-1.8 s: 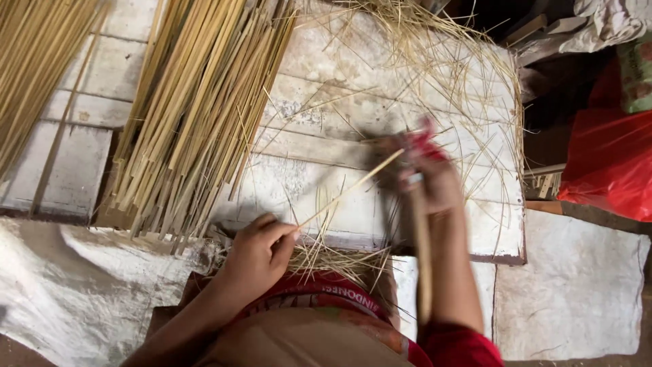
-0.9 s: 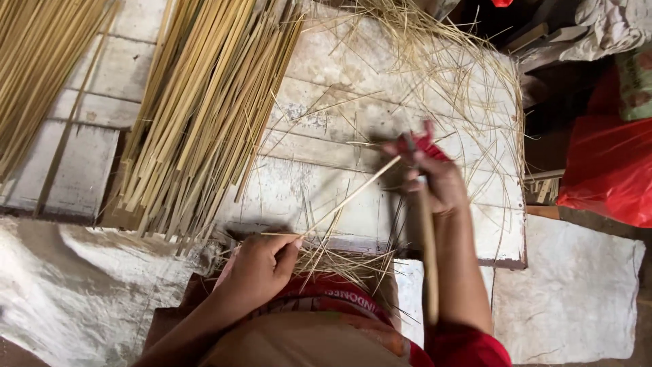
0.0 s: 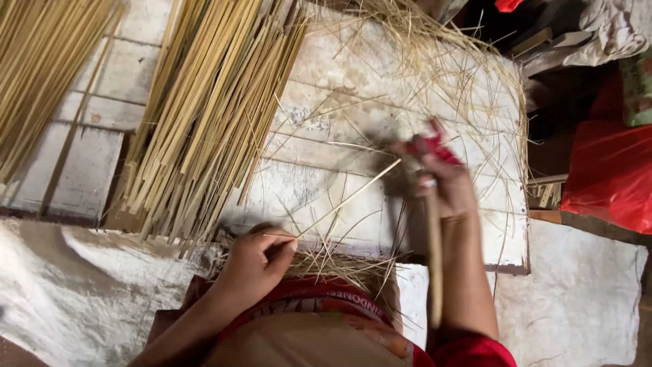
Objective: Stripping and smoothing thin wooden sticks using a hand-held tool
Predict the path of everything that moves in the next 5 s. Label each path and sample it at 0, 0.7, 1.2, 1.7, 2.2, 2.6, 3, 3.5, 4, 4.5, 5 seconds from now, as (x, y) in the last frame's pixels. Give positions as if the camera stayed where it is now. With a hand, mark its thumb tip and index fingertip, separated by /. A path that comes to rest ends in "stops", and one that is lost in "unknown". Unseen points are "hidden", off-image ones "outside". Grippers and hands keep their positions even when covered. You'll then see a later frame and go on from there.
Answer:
knife with long wooden handle: (434, 236) (356, 271) (348, 269) (349, 268) (341, 266) (362, 265) (348, 272) (371, 257) (406, 241) (390, 246) (337, 182)
thin bamboo stick: (346, 200) (339, 193) (348, 189) (342, 192) (314, 203) (303, 221) (301, 225) (289, 226) (333, 194) (309, 202) (110, 125)
left hand: (294, 244)/(298, 238) (296, 235)/(299, 230) (298, 232)/(296, 229) (295, 227)/(290, 230) (289, 221)/(285, 224) (298, 236)/(301, 227) (296, 237)/(299, 236) (294, 232)/(294, 228) (256, 248)/(263, 240) (228, 255)/(233, 248) (78, 200)/(77, 196)
right hand: (415, 167)/(412, 134) (329, 211)/(327, 205) (323, 221)/(315, 213) (320, 223)/(310, 211) (314, 221)/(304, 206) (339, 207)/(331, 199) (316, 228)/(306, 215) (340, 201)/(334, 189) (384, 180)/(377, 161) (365, 180)/(354, 155) (290, 95)/(279, 74)

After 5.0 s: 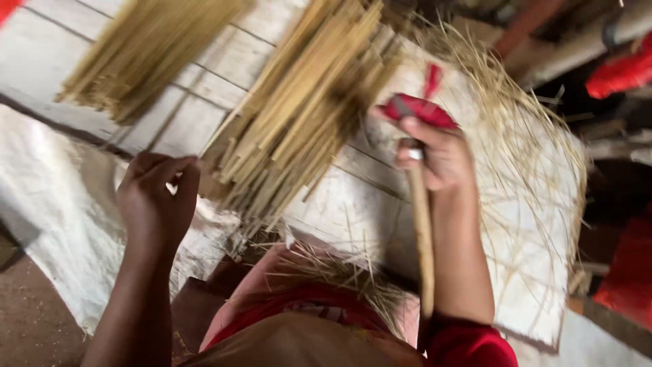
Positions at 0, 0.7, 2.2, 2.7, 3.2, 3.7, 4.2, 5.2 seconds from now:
knife with long wooden handle: (422, 212) (351, 177) (450, 305) (428, 304) (414, 309) (481, 306) (499, 304) (428, 302)
thin bamboo stick: hidden hidden (400, 209) (452, 208) (443, 217) (442, 230) (438, 234) (417, 222)
left hand: (194, 162)/(195, 158) (135, 105)/(128, 103) (354, 239)/(368, 228) (364, 246)/(369, 237) (369, 253)/(375, 245) (358, 264)/(362, 250) (354, 264)/(357, 261) (360, 259)/(364, 254)
right hand: (405, 125)/(397, 103) (302, 79)/(292, 61) (451, 230)/(438, 223) (415, 236)/(407, 225) (399, 249)/(384, 227) (488, 229)/(491, 197) (492, 230)/(487, 216) (410, 241)/(399, 223)

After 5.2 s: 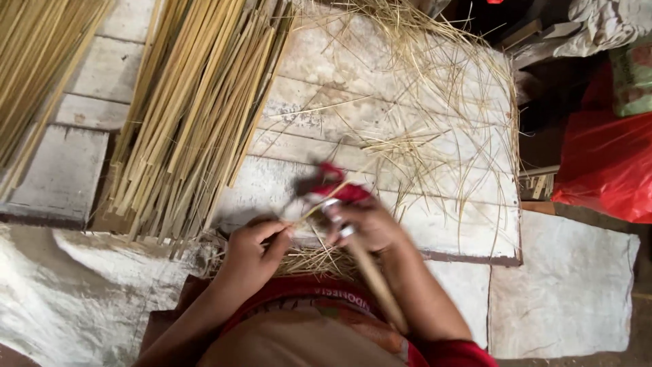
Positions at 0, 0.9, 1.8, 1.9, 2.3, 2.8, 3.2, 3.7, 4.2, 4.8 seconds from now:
knife with long wooden handle: (367, 265) (459, 226) (380, 260) (423, 241) (388, 258) (366, 257) (359, 265) (360, 266) (366, 260) (406, 260)
thin bamboo stick: (338, 190) (357, 190) (339, 190) (345, 189) (341, 189) (344, 179) (299, 217) (289, 224) (294, 226) (279, 115)
left hand: (288, 246)/(294, 238) (273, 251)/(280, 248) (275, 229)/(274, 220) (264, 239)/(263, 229) (275, 227)/(272, 218) (273, 219)/(269, 213) (285, 238)/(286, 216) (282, 233)/(281, 231) (292, 236)/(297, 232) (281, 109)/(295, 100)
right hand: (334, 211)/(322, 195) (445, 141)/(439, 127) (351, 199)/(343, 189) (398, 176)/(398, 168) (358, 195)/(352, 176) (335, 201)/(327, 188) (335, 209)/(326, 186) (336, 204)/(331, 188) (337, 202)/(329, 193) (394, 194)/(383, 180)

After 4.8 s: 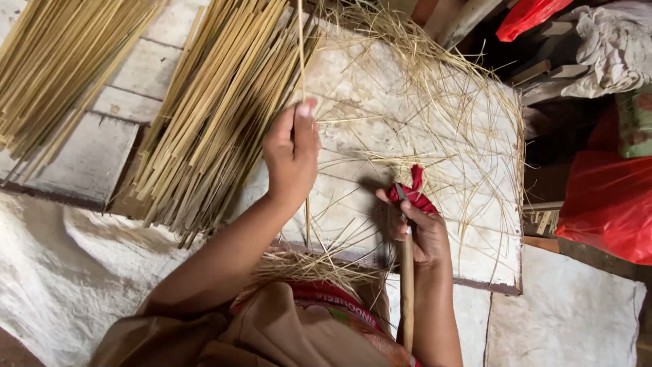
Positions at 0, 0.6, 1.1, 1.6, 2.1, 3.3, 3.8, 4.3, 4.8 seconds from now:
knife with long wooden handle: (409, 270) (405, 262) (439, 271) (377, 277) (347, 276) (349, 278) (377, 267) (395, 257) (380, 261)
thin bamboo stick: (305, 117) (332, 182) (368, 178) (375, 191) (342, 204) (338, 205) (345, 199) stops
left hand: (307, 111)/(320, 105) (307, 182)/(318, 181) (310, 183)/(227, 136) (324, 220)/(325, 213) (300, 235)/(305, 232) (294, 240)/(298, 233) (293, 242)/(297, 240) (289, 243)/(292, 243) (287, 247)/(299, 232)
right hand: (402, 205)/(392, 191) (408, 193)/(390, 179) (451, 202)/(440, 191) (361, 213)/(357, 200) (334, 224)/(330, 218) (327, 228)/(319, 218) (351, 211)/(344, 197) (366, 193)/(359, 188) (357, 202)/(343, 181)

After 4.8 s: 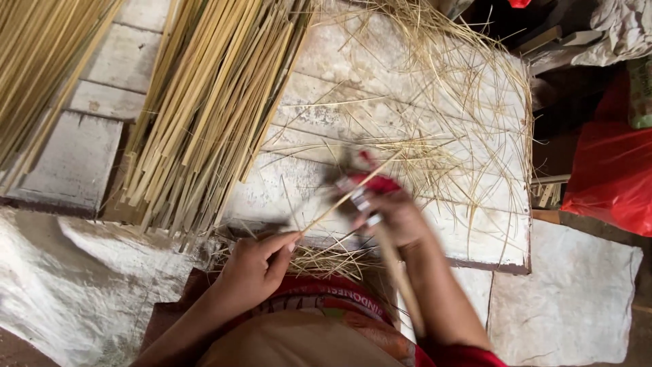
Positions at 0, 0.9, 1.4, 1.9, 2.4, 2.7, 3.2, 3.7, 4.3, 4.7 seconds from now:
knife with long wooden handle: (391, 259) (396, 271) (355, 272) (391, 261) (409, 250) (431, 247) (409, 259) (368, 271) (388, 264) (371, 269)
thin bamboo stick: (349, 194) (350, 198) (347, 200) (310, 230) (305, 229) (365, 202) (363, 196) (333, 208) (305, 233) (304, 228)
left hand: (292, 248)/(304, 231) (295, 250)/(306, 239) (298, 245)/(312, 230) (301, 245)/(309, 240) (300, 240)/(302, 237) (287, 253)/(294, 244) (278, 253)/(285, 246) (293, 236)/(295, 228) (303, 242)/(307, 238) (304, 237)/(306, 233)
right hand: (365, 198)/(348, 176) (380, 204)/(368, 199) (338, 222)/(330, 212) (364, 208)/(364, 204) (387, 188)/(378, 172) (415, 184)/(419, 147) (386, 198)/(384, 178) (338, 221)/(326, 204) (364, 200)/(355, 192) (341, 217)/(335, 208)

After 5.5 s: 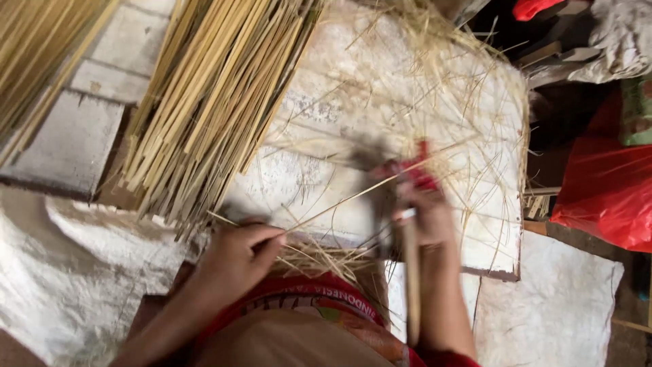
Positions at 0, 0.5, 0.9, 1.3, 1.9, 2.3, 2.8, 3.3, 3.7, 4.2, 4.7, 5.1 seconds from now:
knife with long wooden handle: (412, 255) (391, 263) (464, 234) (321, 178) (202, 151) (215, 135) (427, 230) (418, 272) (400, 272) (442, 261) (433, 255) (375, 262)
thin bamboo stick: (372, 189) (340, 200) (301, 217) (83, 76) hidden hidden hidden hidden hidden hidden hidden hidden
thin bamboo stick: hidden hidden hidden hidden hidden hidden hidden hidden (304, 53) (407, 175) (390, 187) (346, 201)
left hand: (280, 241)/(286, 232) (263, 249)/(269, 243) (231, 270)/(237, 264) (81, 199)/(85, 203) outside outside (298, 191)/(302, 168) (231, 132)/(228, 134) (266, 143)/(266, 136) (334, 212)/(336, 204) (309, 230)/(310, 221) (316, 228)/(319, 223)
right hand: (399, 191)/(389, 173) (366, 203)/(357, 182) (481, 157)/(483, 144) (254, 75)/(240, 53) (56, 63)/(65, 58) (72, 22)/(74, 12) (423, 154)/(416, 149) (412, 205)/(403, 197) (388, 209)/(375, 205) (444, 184)/(441, 167) (422, 179)/(422, 165) (358, 206)/(348, 198)

